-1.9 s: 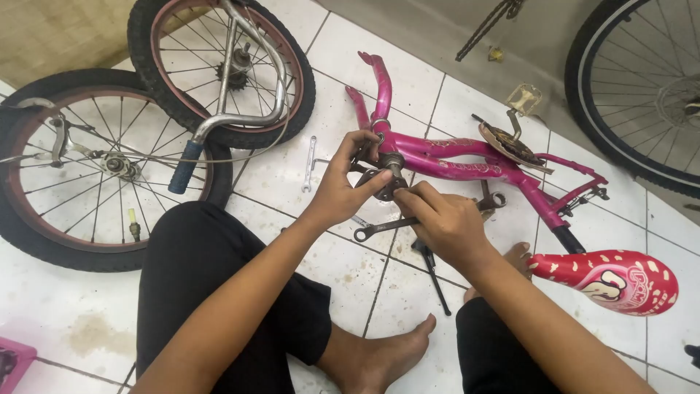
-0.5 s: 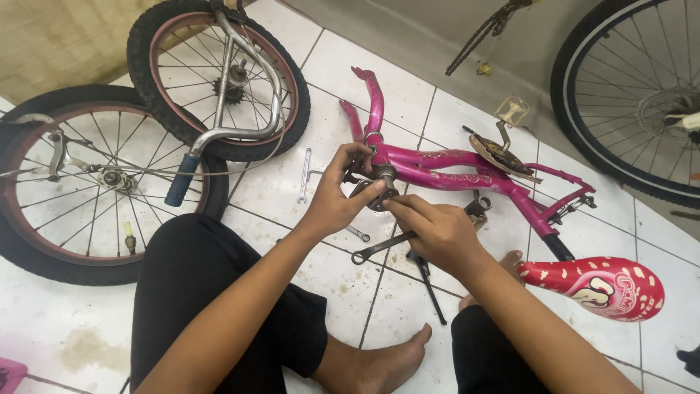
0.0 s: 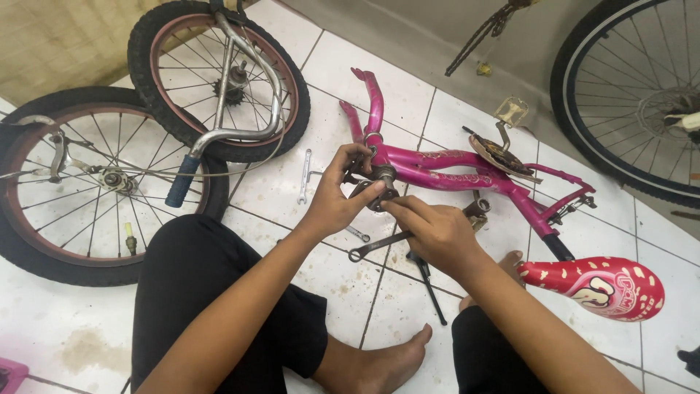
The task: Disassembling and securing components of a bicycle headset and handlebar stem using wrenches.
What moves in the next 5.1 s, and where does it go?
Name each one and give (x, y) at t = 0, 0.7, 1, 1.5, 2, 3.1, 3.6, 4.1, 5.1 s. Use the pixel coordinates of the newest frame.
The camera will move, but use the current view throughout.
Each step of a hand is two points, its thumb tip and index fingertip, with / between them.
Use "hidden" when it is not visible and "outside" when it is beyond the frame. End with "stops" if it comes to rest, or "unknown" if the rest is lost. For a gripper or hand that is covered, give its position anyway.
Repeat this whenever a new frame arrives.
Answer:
long dark offset ring wrench: (418, 230) (415, 225) (417, 226) (425, 230) (473, 229) (464, 213) (466, 186) (465, 186) (462, 201)
right hand: (397, 211)/(386, 207) (395, 202)/(391, 199) (395, 203)/(392, 201) (393, 239)/(397, 208) (437, 220)/(442, 218) (429, 218)/(430, 217) (435, 206)/(428, 208) (442, 204)/(423, 212) (445, 210)/(436, 206)

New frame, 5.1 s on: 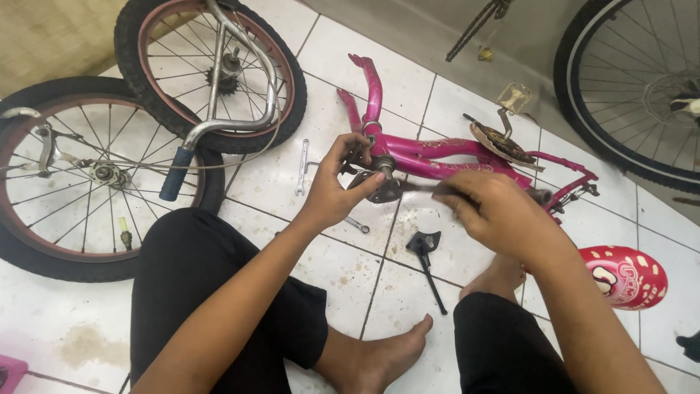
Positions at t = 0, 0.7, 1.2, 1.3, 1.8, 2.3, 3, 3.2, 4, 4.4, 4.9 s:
long dark offset ring wrench: (465, 193) (494, 188) (476, 181) (476, 180) (474, 181) (475, 177) (474, 193) (474, 195) (421, 254) (453, 225) (460, 219)
left hand: (386, 175)/(370, 145) (381, 177)/(371, 143) (385, 176)/(369, 145) (385, 177)/(369, 146) (390, 191)/(372, 146) (390, 207)/(371, 145) (390, 209)/(372, 145) (391, 213)/(374, 147) (389, 195)/(370, 147) (387, 179)/(374, 144) (387, 179)/(374, 140)
right hand: (447, 202)/(438, 198) (519, 172)/(502, 177) (483, 170)/(484, 173) (481, 168)/(482, 174) (469, 171)/(472, 177) (454, 170)/(476, 158) (490, 191)/(494, 181) (509, 196)/(501, 185) (421, 266)/(419, 269) (437, 227)/(438, 223) (441, 221)/(443, 214)

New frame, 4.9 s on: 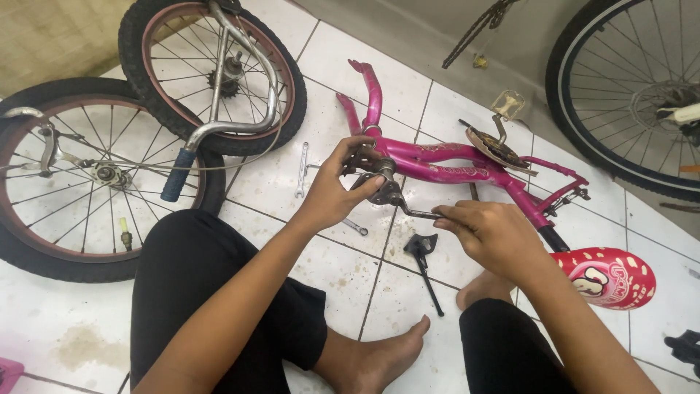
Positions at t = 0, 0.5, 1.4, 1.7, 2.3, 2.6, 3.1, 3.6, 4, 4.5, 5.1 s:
long dark offset ring wrench: (459, 219) (461, 208) (450, 226) (460, 217) (455, 216) (441, 230) (411, 245) (456, 223) (458, 219) (454, 213) (413, 240)
right hand: (440, 221)/(442, 214) (438, 211)/(439, 207) (440, 231)/(428, 222) (445, 216)/(435, 215) (445, 215)/(428, 211) (428, 226)/(413, 227) (406, 243)/(396, 252) (436, 217)/(426, 213) (438, 216)/(427, 213) (445, 212)/(428, 210) (407, 237)/(395, 245)

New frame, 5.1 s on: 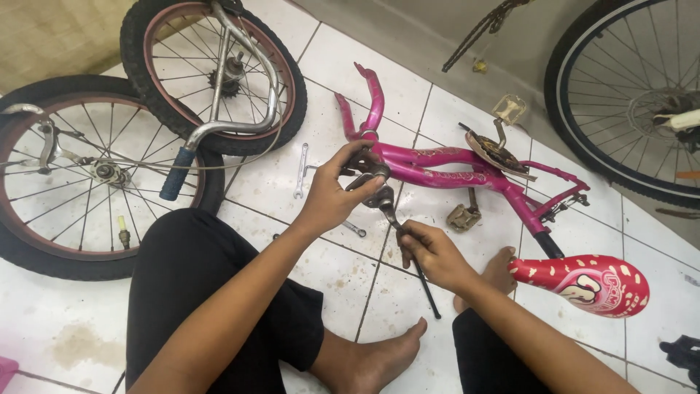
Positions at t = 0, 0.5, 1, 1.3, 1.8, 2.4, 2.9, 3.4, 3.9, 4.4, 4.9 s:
long dark offset ring wrench: (411, 241) (439, 238) (458, 221) (458, 217) (455, 214) (449, 228) (455, 222) (450, 217) (420, 231) (491, 232) (534, 243)
left hand: (387, 181)/(375, 145) (388, 186)/(371, 130) (389, 182)/(390, 151) (387, 175)/(392, 177) (388, 174)/(391, 182) (389, 176)/(389, 185) (387, 173)/(396, 171) (380, 166)/(392, 176) (384, 171)/(391, 181) (394, 176)/(399, 177) (394, 201)/(398, 153)
right hand: (406, 238)/(394, 246) (423, 232)/(413, 239) (431, 206)/(433, 218) (424, 210)/(433, 217) (426, 203)/(437, 216) (423, 211)/(430, 232) (421, 211)/(431, 221) (419, 207)/(432, 223) (406, 223)/(411, 245) (447, 246)/(474, 228) (497, 271)/(507, 249)

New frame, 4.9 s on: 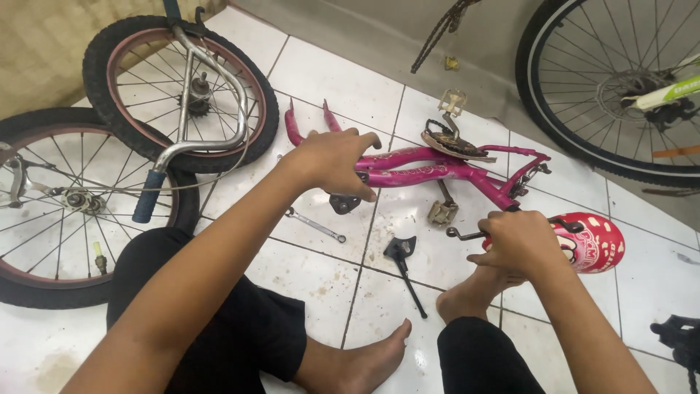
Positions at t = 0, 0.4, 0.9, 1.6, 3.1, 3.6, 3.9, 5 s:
long dark offset ring wrench: (514, 228) (517, 232) (511, 238) (416, 230) (404, 225) (432, 220) (426, 213) (430, 207)
pink bicycle frame with fork, stem and red saddle: (422, 166) (431, 163) (426, 156) (412, 155) (404, 157) (406, 157) (410, 153) (410, 147)
left hand: (370, 195)/(372, 149) (367, 174)/(366, 152) (337, 172)/(314, 163) (348, 172)/(335, 165) (336, 185)/(315, 187) (338, 182)/(321, 183) (343, 179)/(328, 179) (348, 179)/(331, 179)
right hand: (480, 258)/(490, 236) (488, 248)/(499, 239) (484, 247)/(494, 240) (405, 225)/(397, 240) (392, 217)/(389, 229) (411, 210)/(414, 222) (401, 208)/(405, 218) (404, 202)/(412, 211)

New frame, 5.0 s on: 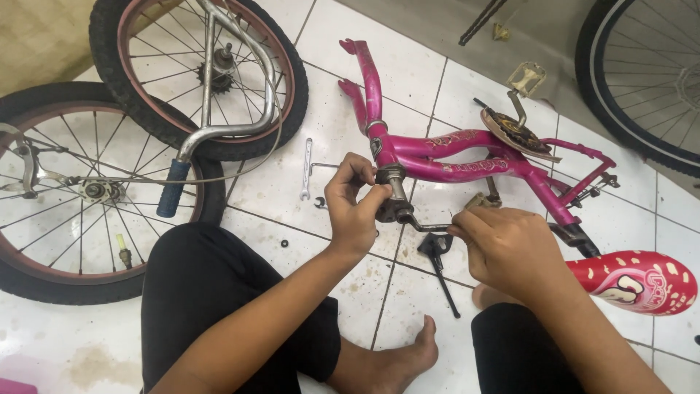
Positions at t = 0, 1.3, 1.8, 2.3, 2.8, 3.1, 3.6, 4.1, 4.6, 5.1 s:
long dark offset ring wrench: (487, 228) (488, 222) (571, 170) (486, 240) (498, 211) (497, 198) (488, 207) (496, 205) (494, 197) (492, 191)
left hand: (392, 189)/(373, 189) (387, 193)/(358, 193) (375, 198)/(355, 199) (385, 195)/(360, 202) (383, 194)/(360, 201) (382, 192)/(360, 201) (387, 189)/(364, 158) (388, 185)/(380, 187) (383, 182)/(373, 175) (383, 180)/(380, 171)
right hand: (456, 220)/(462, 230) (443, 222)/(460, 230) (572, 175)/(556, 196) (445, 231)/(457, 236) (444, 224)/(455, 220) (436, 225)/(453, 216) (420, 231)/(445, 227) (418, 224)/(437, 222) (416, 217)/(425, 218) (412, 216)/(425, 211)

